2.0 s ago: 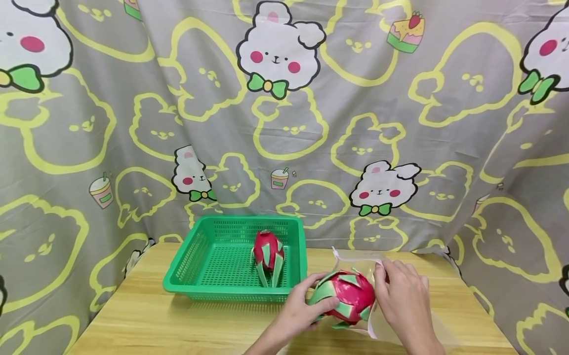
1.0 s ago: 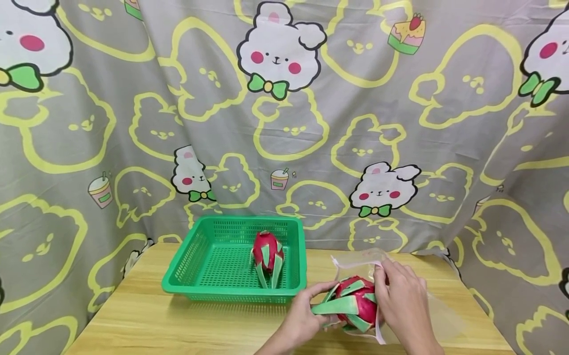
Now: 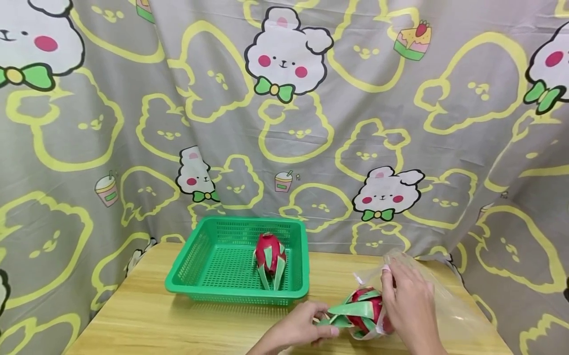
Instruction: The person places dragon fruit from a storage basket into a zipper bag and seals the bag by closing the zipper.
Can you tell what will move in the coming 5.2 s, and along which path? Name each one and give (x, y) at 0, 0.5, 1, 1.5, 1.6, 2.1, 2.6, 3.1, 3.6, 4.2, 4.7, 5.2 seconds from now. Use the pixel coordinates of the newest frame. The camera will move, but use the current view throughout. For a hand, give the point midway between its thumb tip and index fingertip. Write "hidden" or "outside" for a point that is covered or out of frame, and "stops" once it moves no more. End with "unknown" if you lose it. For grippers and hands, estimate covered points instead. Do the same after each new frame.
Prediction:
red dragon fruit with green leaves: (365, 313) (365, 316) (368, 310) (364, 306) (363, 307) (366, 298) (374, 304) (376, 325) (380, 327) (389, 327) stops
translucent zipper bag: (413, 296) (412, 294) (409, 287) (398, 278) (397, 277) (389, 273) (393, 289) (386, 306) (386, 306) (388, 305) (392, 306) (387, 307)
left hand: (338, 331) (344, 334) (348, 330) (350, 326) (350, 325) (350, 318) (361, 320) (375, 329) (385, 331) (395, 333) (362, 301) (351, 300)
right hand: (387, 266) (384, 270) (387, 274) (386, 279) (385, 279) (392, 279) (387, 274) (389, 270) (392, 272) (402, 270) (423, 271) (426, 272)

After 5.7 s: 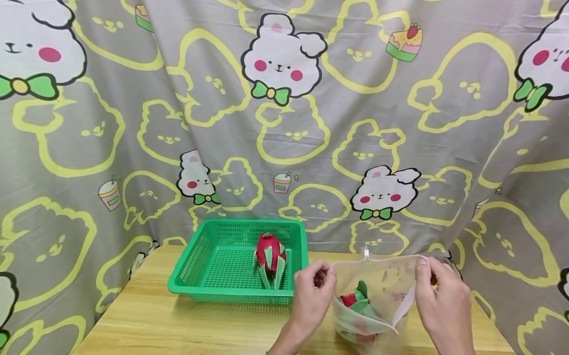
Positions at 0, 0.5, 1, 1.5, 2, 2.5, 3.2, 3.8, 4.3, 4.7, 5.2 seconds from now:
red dragon fruit with green leaves: (358, 316) (350, 317) (345, 318) (343, 317) (342, 315) (350, 305) (355, 306) stops
translucent zipper bag: (372, 300) (364, 295) (359, 297) (356, 293) (356, 289) (360, 288) (363, 288) stops
left hand: (336, 278) (331, 265) (326, 260) (323, 256) (325, 253) (327, 247) (327, 251) (313, 240) (307, 224) (302, 217) (283, 221)
right hand: (425, 271) (421, 276) (419, 282) (408, 281) (401, 270) (409, 267) (408, 268) (412, 266) stops

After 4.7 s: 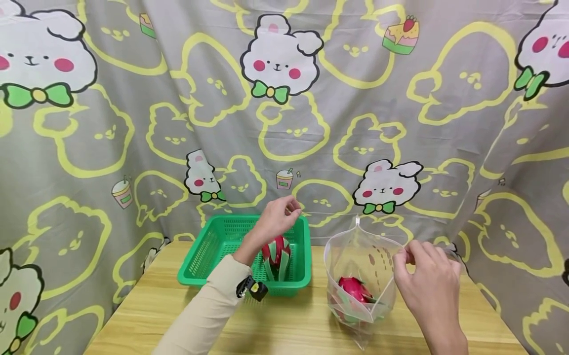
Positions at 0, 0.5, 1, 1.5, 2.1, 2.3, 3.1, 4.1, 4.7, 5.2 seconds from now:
red dragon fruit with green leaves: (276, 252) (276, 252) (276, 252) (276, 248) (276, 247) (275, 246) (266, 233) (246, 225) (236, 224) (230, 221)
left hand: (301, 212) (285, 216) (281, 227) (277, 237) (277, 239) (277, 241) (264, 226) (234, 225) (225, 230) (230, 229)

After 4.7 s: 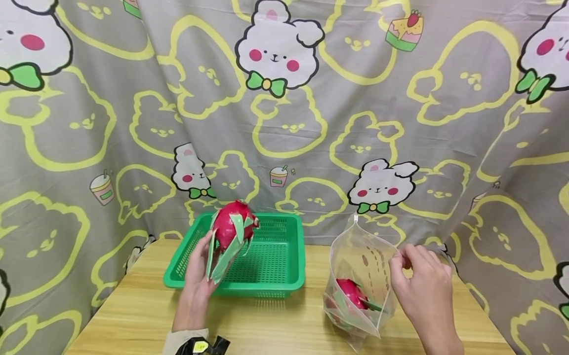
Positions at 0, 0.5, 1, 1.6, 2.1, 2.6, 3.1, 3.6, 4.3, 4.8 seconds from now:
red dragon fruit with green leaves: (233, 229) (232, 227) (231, 228) (232, 221) (233, 222) (224, 220) (219, 220) (229, 222) (244, 228) (256, 231)
left hand: (217, 231) (223, 230) (225, 234) (222, 236) (222, 236) (209, 233) (204, 235) (213, 238) (231, 245) (241, 246)

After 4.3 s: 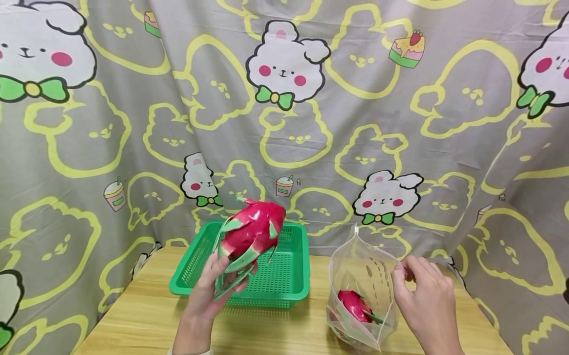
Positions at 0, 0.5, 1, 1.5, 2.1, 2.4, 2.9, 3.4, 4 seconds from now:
red dragon fruit with green leaves: (252, 233) (263, 236) (275, 240) (286, 245) (295, 251) (300, 253) (314, 258) (327, 260) (347, 260)
left hand: (238, 249) (248, 251) (261, 255) (269, 258) (278, 260) (283, 260) (296, 261) (307, 262) (326, 255)

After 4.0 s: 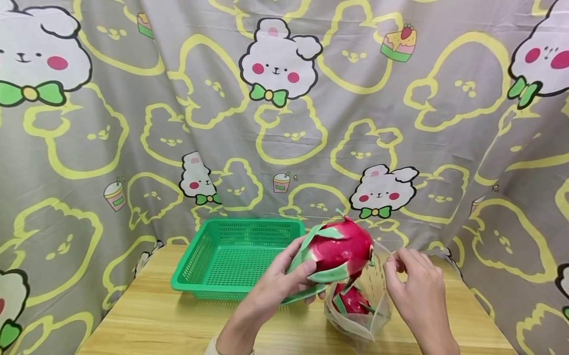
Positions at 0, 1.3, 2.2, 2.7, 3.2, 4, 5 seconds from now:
red dragon fruit with green leaves: (339, 252) (349, 268) (350, 267) (349, 271) (347, 273) (354, 269) (356, 267)
left hand: (319, 249) (341, 257) (346, 258) (349, 264) (343, 289) (345, 278) (353, 265)
right hand: (395, 267) (396, 267) (392, 267) (391, 268) (389, 269) (388, 269) (383, 268)

